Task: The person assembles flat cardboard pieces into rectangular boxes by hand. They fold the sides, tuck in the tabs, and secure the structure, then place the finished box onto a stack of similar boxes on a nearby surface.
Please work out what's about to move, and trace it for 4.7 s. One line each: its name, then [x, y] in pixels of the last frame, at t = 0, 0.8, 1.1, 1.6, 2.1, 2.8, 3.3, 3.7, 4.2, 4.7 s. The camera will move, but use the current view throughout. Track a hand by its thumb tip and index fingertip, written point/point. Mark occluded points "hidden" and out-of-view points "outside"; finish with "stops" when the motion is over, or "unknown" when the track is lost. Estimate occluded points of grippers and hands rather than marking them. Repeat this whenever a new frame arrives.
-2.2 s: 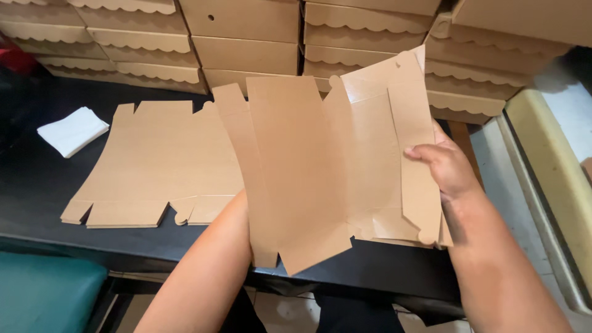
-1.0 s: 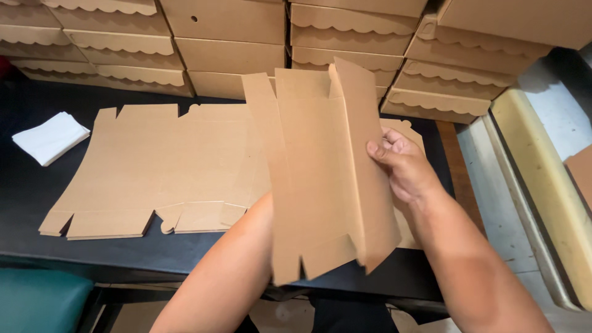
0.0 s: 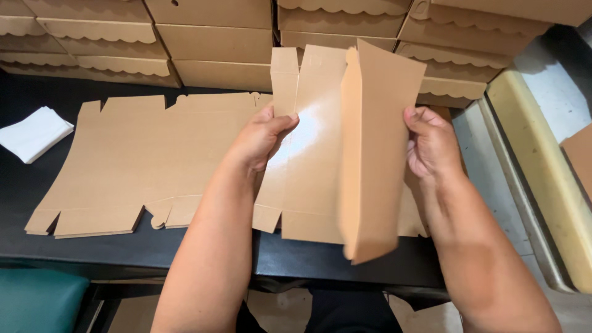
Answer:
brown die-cut cardboard box blank: [350, 150] [332, 126] [326, 120] [328, 111] [343, 136] [321, 138] [328, 157] [337, 162] [330, 144] [324, 140]
left hand: [294, 117]/[299, 104] [278, 103]/[276, 80] [272, 101]/[269, 78] [276, 104]/[267, 77] [301, 127]/[296, 95] [295, 121]/[299, 101] [313, 147]/[317, 117] [320, 150]/[327, 119] [310, 132]/[310, 100] [302, 121]/[298, 95]
right hand: [409, 108]/[402, 110] [388, 119]/[377, 126] [382, 127]/[374, 133] [405, 122]/[387, 127] [408, 135]/[379, 125] [351, 160]/[353, 123] [368, 132]/[361, 124] [391, 115]/[388, 121] [376, 125]/[375, 133] [366, 135]/[365, 143]

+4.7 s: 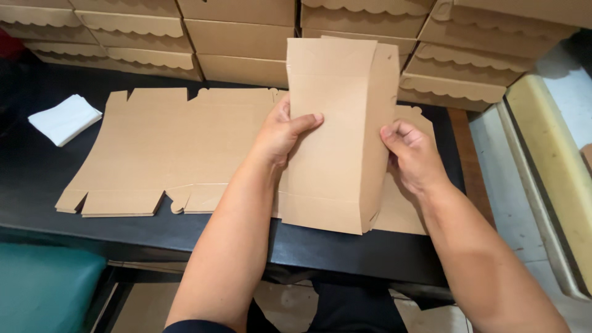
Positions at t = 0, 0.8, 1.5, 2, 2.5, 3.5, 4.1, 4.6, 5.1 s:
brown die-cut cardboard box blank: [340, 134] [322, 104] [354, 153] [342, 137] [350, 138] [374, 161] [400, 158] [406, 160] [407, 164]
left hand: [320, 114]/[317, 89] [290, 92]/[282, 71] [334, 124]/[335, 104] [300, 97]/[324, 86] [339, 122]/[298, 72] [312, 142]/[311, 94] [331, 115]/[344, 107] [345, 125]/[357, 132] [355, 140]/[358, 135]
right hand: [383, 130]/[382, 138] [371, 149]/[368, 145] [401, 124]/[393, 125] [363, 151]/[389, 109] [365, 150]/[374, 108] [479, 189]/[465, 128] [351, 160]/[345, 130] [349, 166]/[342, 144] [350, 165]/[358, 157]

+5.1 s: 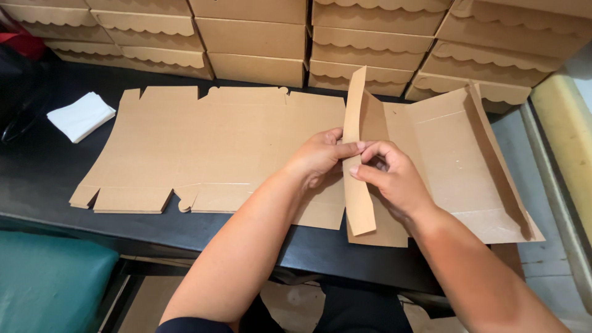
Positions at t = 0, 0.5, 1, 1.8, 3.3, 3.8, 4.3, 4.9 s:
brown die-cut cardboard box blank: [416, 168] [413, 169] [409, 175] [405, 179] [415, 173] [426, 178] stops
left hand: [362, 143]/[366, 138] [350, 132]/[359, 136] [335, 120]/[333, 126] [332, 117]/[327, 129] [350, 126]/[341, 137] [363, 145]/[361, 154] [363, 165]/[357, 158] [348, 206]/[358, 165]
right hand: [356, 168]/[365, 160] [345, 184]/[360, 158] [334, 201]/[341, 176] [338, 195]/[347, 181] [353, 172]/[368, 163] [374, 152]/[388, 148] [378, 148]/[391, 141] [386, 141]/[397, 136]

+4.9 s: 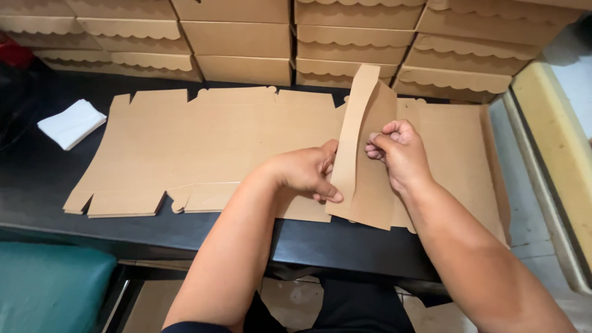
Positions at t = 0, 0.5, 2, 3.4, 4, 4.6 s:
brown die-cut cardboard box blank: [412, 166] [395, 169] [391, 170] [391, 178] [385, 183] [390, 193]
left hand: [339, 199]/[349, 159] [333, 129]/[305, 98] [304, 110]/[309, 104] [313, 108]/[324, 111] [328, 117]/[320, 108] [328, 118]/[321, 110]
right hand: [375, 135]/[385, 129] [342, 171]/[343, 160] [358, 152]/[357, 150] [342, 122]/[347, 102] [340, 135]/[333, 120] [355, 131]/[361, 121]

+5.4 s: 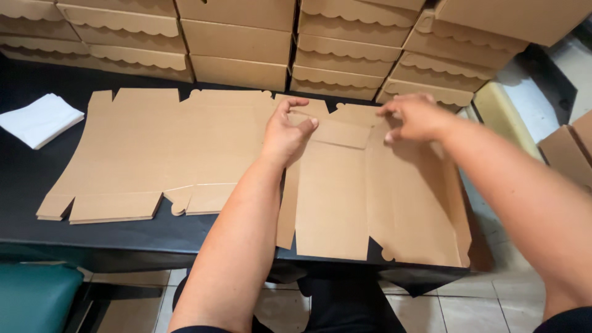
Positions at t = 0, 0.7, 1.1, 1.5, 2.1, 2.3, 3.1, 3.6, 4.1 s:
brown die-cut cardboard box blank: [375, 190] [373, 189] [377, 196] [377, 197] [373, 192] [367, 188] [337, 187] stops
left hand: [316, 121]/[306, 103] [311, 122]/[300, 107] [323, 124]/[313, 106] [323, 122]/[317, 106] [316, 123]/[309, 109] [310, 121]/[301, 109] [307, 124]/[303, 106] [421, 213]/[405, 162] [420, 214]/[404, 163]
right hand: [384, 141]/[378, 116] [381, 153]/[365, 140] [382, 145]/[383, 138] [385, 145]/[388, 139] [406, 156]/[404, 115] [404, 153]/[407, 116] [411, 169]/[409, 128] [412, 164]/[418, 137] [421, 166]/[413, 152]

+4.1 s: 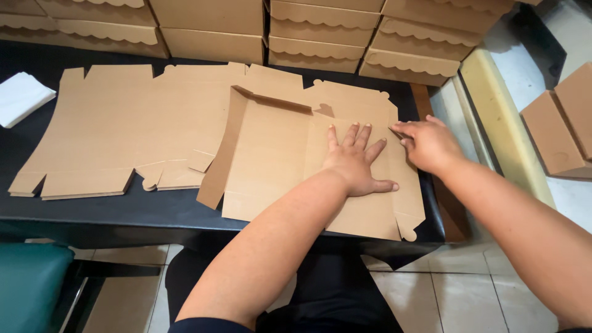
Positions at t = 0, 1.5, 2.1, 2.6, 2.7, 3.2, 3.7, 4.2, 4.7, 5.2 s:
left hand: [395, 190]/[382, 138] [367, 189]/[348, 136] [368, 190]/[343, 137] [368, 189]/[335, 135] [369, 189]/[339, 131] [367, 188]/[341, 132] [368, 187]/[342, 134] [359, 176]/[336, 127] [372, 243]/[364, 186] [370, 244]/[366, 187]
right hand: [402, 142]/[394, 127] [357, 139]/[358, 104] [360, 126]/[366, 102] [368, 144]/[353, 130] [369, 149]/[352, 132] [360, 138]/[342, 122] [367, 145]/[366, 127] [395, 250]/[381, 189] [410, 220]/[401, 202] [404, 193]/[398, 189]

